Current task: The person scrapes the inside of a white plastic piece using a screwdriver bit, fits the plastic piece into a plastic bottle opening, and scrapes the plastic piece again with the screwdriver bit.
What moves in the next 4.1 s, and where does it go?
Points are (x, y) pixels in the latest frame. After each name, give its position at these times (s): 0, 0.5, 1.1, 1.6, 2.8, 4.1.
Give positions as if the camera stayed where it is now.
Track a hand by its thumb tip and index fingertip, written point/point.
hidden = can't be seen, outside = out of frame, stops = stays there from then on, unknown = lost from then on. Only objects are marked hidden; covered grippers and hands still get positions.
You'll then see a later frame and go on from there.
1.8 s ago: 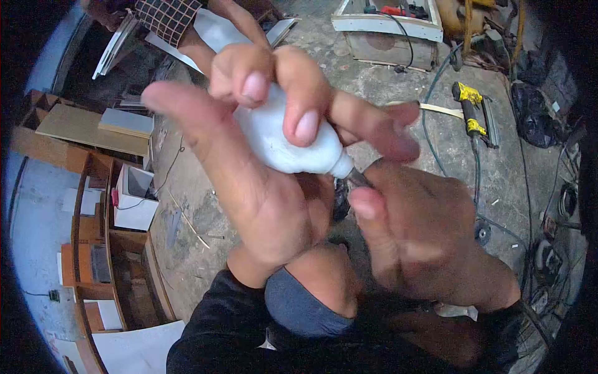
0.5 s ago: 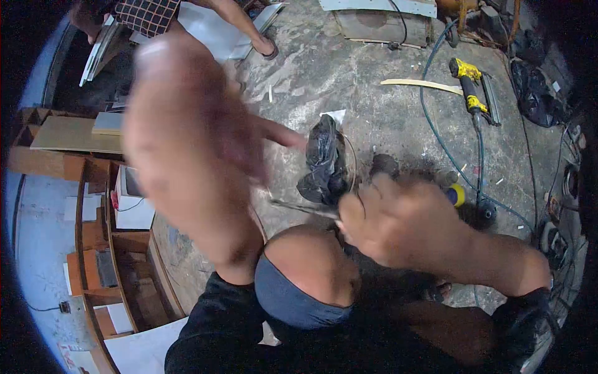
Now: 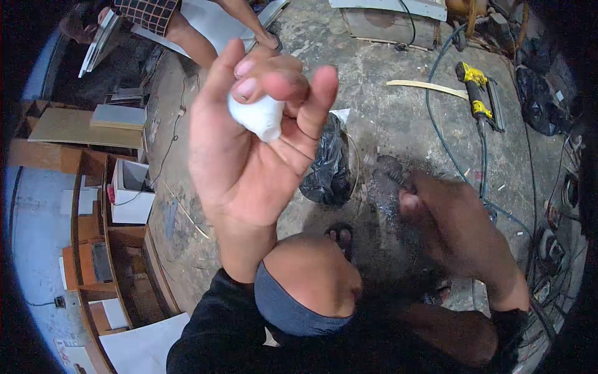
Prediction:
small white plastic bottle: (257, 112) (269, 114) (282, 113) (264, 116) (412, 50) (427, 114)
metal screwdriver bit: (346, 198) (385, 173) (361, 161) (375, 196) hidden hidden
left hand: (240, 46)/(242, 71) (266, 48)/(255, 59) (246, 43)/(267, 76) (230, 46)/(249, 43) (458, 11)/(440, 29) (435, 109)/(410, 104)
right hand: (413, 207)/(415, 194) (419, 187)/(421, 179) (407, 190)/(392, 154) (418, 227)/(420, 193) (462, 115)/(439, 136) (440, 193)/(462, 191)

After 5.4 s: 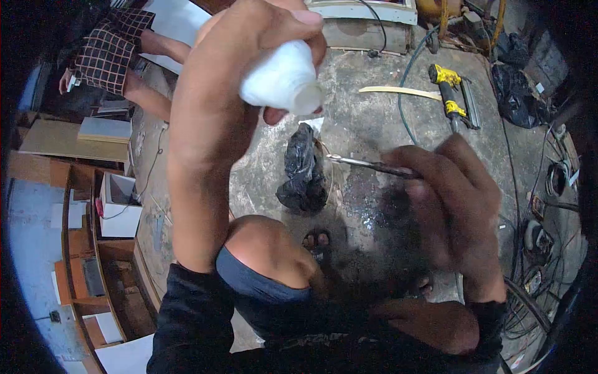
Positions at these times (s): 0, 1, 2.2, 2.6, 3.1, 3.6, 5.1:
small white plastic bottle: (282, 79) (274, 126) (282, 154) (292, 146) (337, 119) (354, 138) (376, 30)
metal screwdriver bit: (376, 166) (413, 159) (434, 163) (484, 195) (523, 228) (530, 221) hidden
yellow and blue screwdriver handle: hidden (450, 206) (440, 226) (453, 239) (479, 278) (494, 282) (429, 204)
left hand: outside/(288, 54) outside/(277, 64) (288, 1)/(336, 66) (295, 17)/(347, 73) (343, 19)/(378, 60) (366, 37)/(375, 97) (437, 7)/(413, 48)
right hand: (415, 184)/(403, 158) (464, 172)/(457, 140) (426, 178)/(441, 156) (500, 257)/(525, 259) unknown

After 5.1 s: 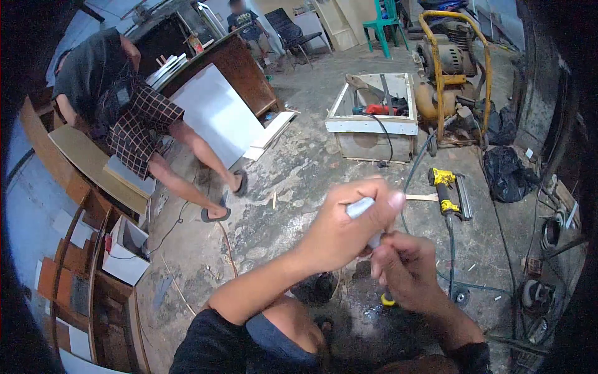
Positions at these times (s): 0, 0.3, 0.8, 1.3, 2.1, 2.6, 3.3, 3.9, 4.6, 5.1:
small white plastic bottle: (364, 215) (382, 206) (388, 228) (385, 260) (380, 286) (379, 285) (366, 255) (355, 244) (341, 231) (345, 233)
yellow and blue screwdriver handle: (388, 296) (385, 296) (393, 316) (381, 331) (384, 342) (384, 338) hidden hidden hidden hidden
left hand: (397, 198)/(383, 220) (420, 206)/(405, 227) (383, 193)/(393, 251) (395, 233)/(387, 269) (403, 268)/(382, 287) (397, 258)/(382, 294) (372, 208)/(368, 252) (334, 160)/(336, 202) (339, 175)/(347, 214) (328, 174)/(354, 225)
right hand: (378, 250)/(374, 263) (386, 242)/(376, 257) (396, 258)/(372, 275) (381, 289)/(368, 276) (381, 298)/(369, 311) (357, 311)/(351, 313) (369, 279)/(363, 282) (367, 296)/(368, 290) (390, 302)/(403, 305) (400, 301)/(412, 307)

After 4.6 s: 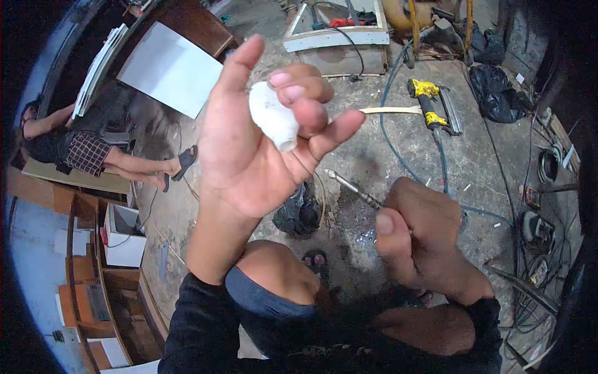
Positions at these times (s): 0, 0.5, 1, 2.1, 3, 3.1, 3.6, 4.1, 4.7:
small white plastic bottle: (274, 116) (273, 114) (259, 120) (264, 133) (294, 170) (275, 158) (217, 122) (223, 130) (246, 133)
metal screwdriver bit: (360, 193) (357, 187) (354, 194) (340, 194) (347, 179) (348, 178) (352, 172) (325, 210) (318, 189)
left hand: (259, 46)/(272, 86) (240, 45)/(275, 90) (234, 43)/(271, 89) (219, 52)/(255, 100) (274, 31)/(309, 119) (197, 63)/(244, 123) (203, 53)/(193, 99) (213, 57)/(210, 92) (214, 66)/(240, 88)
right hand: (371, 219)/(391, 223) (382, 214)/(404, 225) (376, 226)/(404, 231) (346, 228)/(382, 229) (325, 204)/(317, 205) (322, 212)/(326, 228) (364, 203)/(386, 224) (343, 258)/(373, 242) (303, 208)/(328, 180)

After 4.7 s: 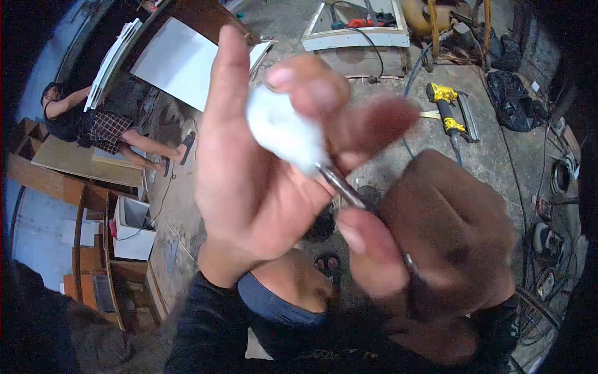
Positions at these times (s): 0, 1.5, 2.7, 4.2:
small white plastic bottle: (285, 129) (357, 191) (354, 169) (368, 181)
metal screwdriver bit: (350, 194) (389, 245) (371, 232) hidden
yellow and blue screwdriver handle: hidden (429, 266) (413, 274) (413, 274)
clear bottle: hidden (427, 202) (413, 189) (438, 179)
left hand: (249, 52)/(284, 77) (367, 172)/(364, 182) (340, 142)/(359, 156) (350, 154)/(376, 170)
right hand: (348, 218)/(371, 187) (387, 259)/(397, 259) (429, 209)/(427, 169) (456, 195)/(445, 150)

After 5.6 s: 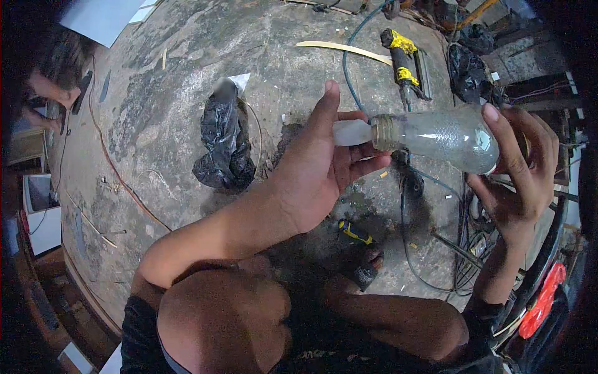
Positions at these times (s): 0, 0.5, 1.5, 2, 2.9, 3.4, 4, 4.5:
small white plastic bottle: (351, 133) (353, 135) (359, 134) (360, 134) (349, 132) (336, 138) (320, 134) (317, 154)
yellow and blue screwdriver handle: (355, 233) (355, 233) (355, 233) (355, 233) (355, 233) (355, 233) (351, 228) (455, 184)
clear bottle: (444, 137) (443, 140) (448, 135) (450, 134) (414, 132) (388, 148) (380, 147) (380, 147)
left hand: (328, 87)/(374, 119) (333, 95)/(378, 120) (331, 92)/(369, 122) (334, 92)/(380, 121) (329, 93)/(367, 125) (317, 94)/(359, 139) (308, 126)/(331, 131) (306, 158)/(319, 137)
right hand: (483, 168)/(492, 109) (481, 166)/(494, 108) (495, 161)/(492, 107) (502, 154)/(493, 110) (401, 149)/(432, 123) (367, 156)/(393, 139) (359, 241)/(362, 222) (448, 201)/(469, 156)

